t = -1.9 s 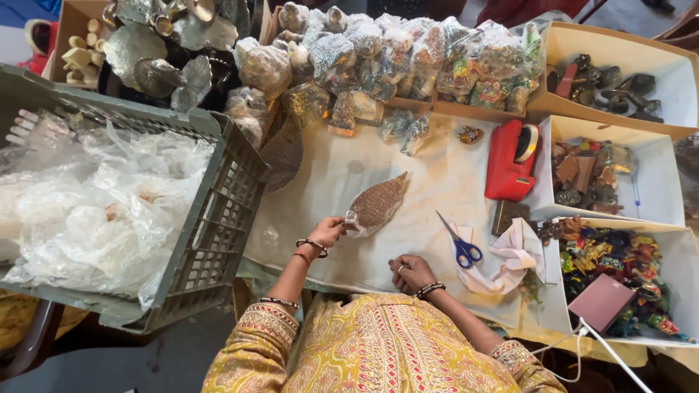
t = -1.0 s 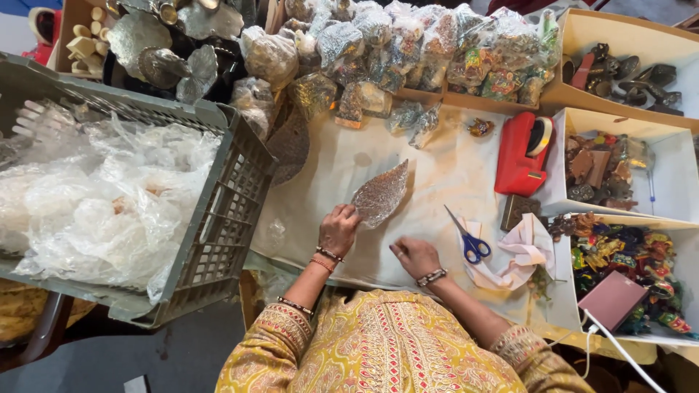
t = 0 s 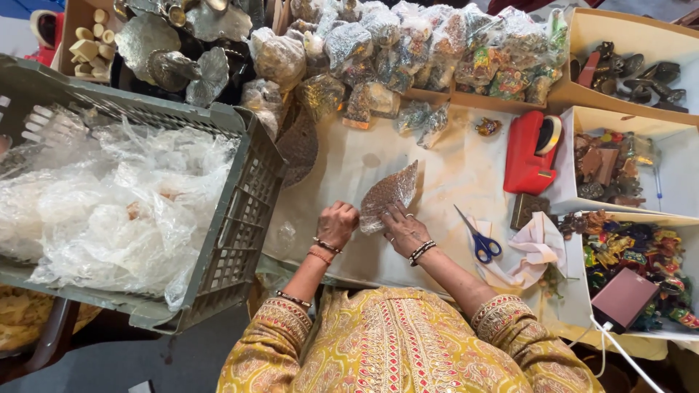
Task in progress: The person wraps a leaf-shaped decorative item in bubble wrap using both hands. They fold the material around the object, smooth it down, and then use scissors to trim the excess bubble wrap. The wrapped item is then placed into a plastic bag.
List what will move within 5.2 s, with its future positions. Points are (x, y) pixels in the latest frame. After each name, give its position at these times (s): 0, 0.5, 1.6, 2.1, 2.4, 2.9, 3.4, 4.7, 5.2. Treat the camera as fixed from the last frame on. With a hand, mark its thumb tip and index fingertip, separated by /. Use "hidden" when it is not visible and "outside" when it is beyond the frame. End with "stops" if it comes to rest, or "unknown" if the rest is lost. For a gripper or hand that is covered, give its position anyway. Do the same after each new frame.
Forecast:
left hand: (356, 218)/(355, 218) (352, 228)/(349, 227) (378, 235)/(377, 234) (386, 243)/(377, 247) (386, 244)/(380, 248) (382, 244)/(383, 250) (385, 245)/(379, 241) (380, 245)/(375, 242) (381, 245)/(381, 249)
right hand: (387, 237)/(382, 215) (388, 237)/(381, 213) (397, 242)/(395, 247) (397, 243)/(394, 249) (395, 242)/(394, 252) (398, 236)/(399, 235) (395, 236)/(392, 236) (390, 236)/(386, 242) (388, 236)/(387, 245)

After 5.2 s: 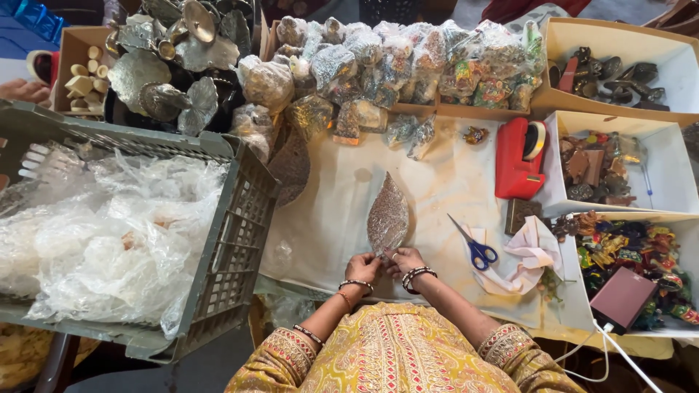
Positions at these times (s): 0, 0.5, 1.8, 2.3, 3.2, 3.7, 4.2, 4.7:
left hand: (379, 258)/(380, 262) (374, 242)/(378, 246) (360, 250)/(365, 251) (361, 252)/(368, 254) (363, 256)/(366, 262) (361, 252)/(363, 260) (368, 258)/(372, 265) (355, 239)/(354, 239)
right hand: (386, 249)/(385, 257) (411, 238)/(399, 250) (378, 252)/(373, 234) (378, 251)/(372, 248) (388, 272)/(376, 261) (405, 251)/(404, 247) (383, 276)/(378, 268) (406, 265)/(406, 262)

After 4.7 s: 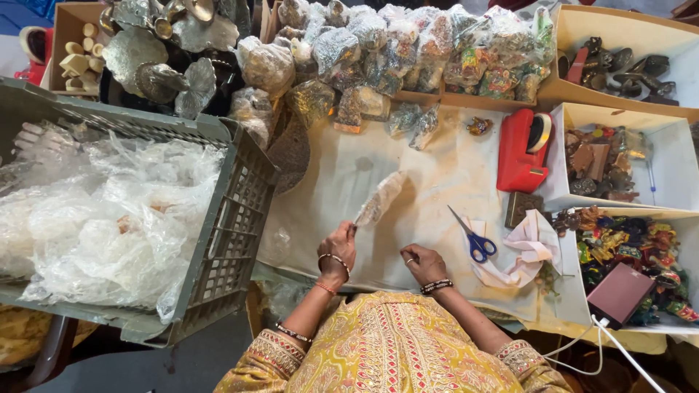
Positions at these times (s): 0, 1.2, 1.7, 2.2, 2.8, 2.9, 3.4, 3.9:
bubble-wrapped leaf-shaped ornament: (379, 200) (376, 212) (315, 177) (289, 161) stops
left hand: (353, 227)/(351, 228) (350, 241)/(353, 245) (299, 214)/(301, 214) (287, 198)/(293, 201) (282, 205)/(284, 207) (281, 205)/(284, 207) (268, 205)/(275, 205) (285, 205)/(284, 209)

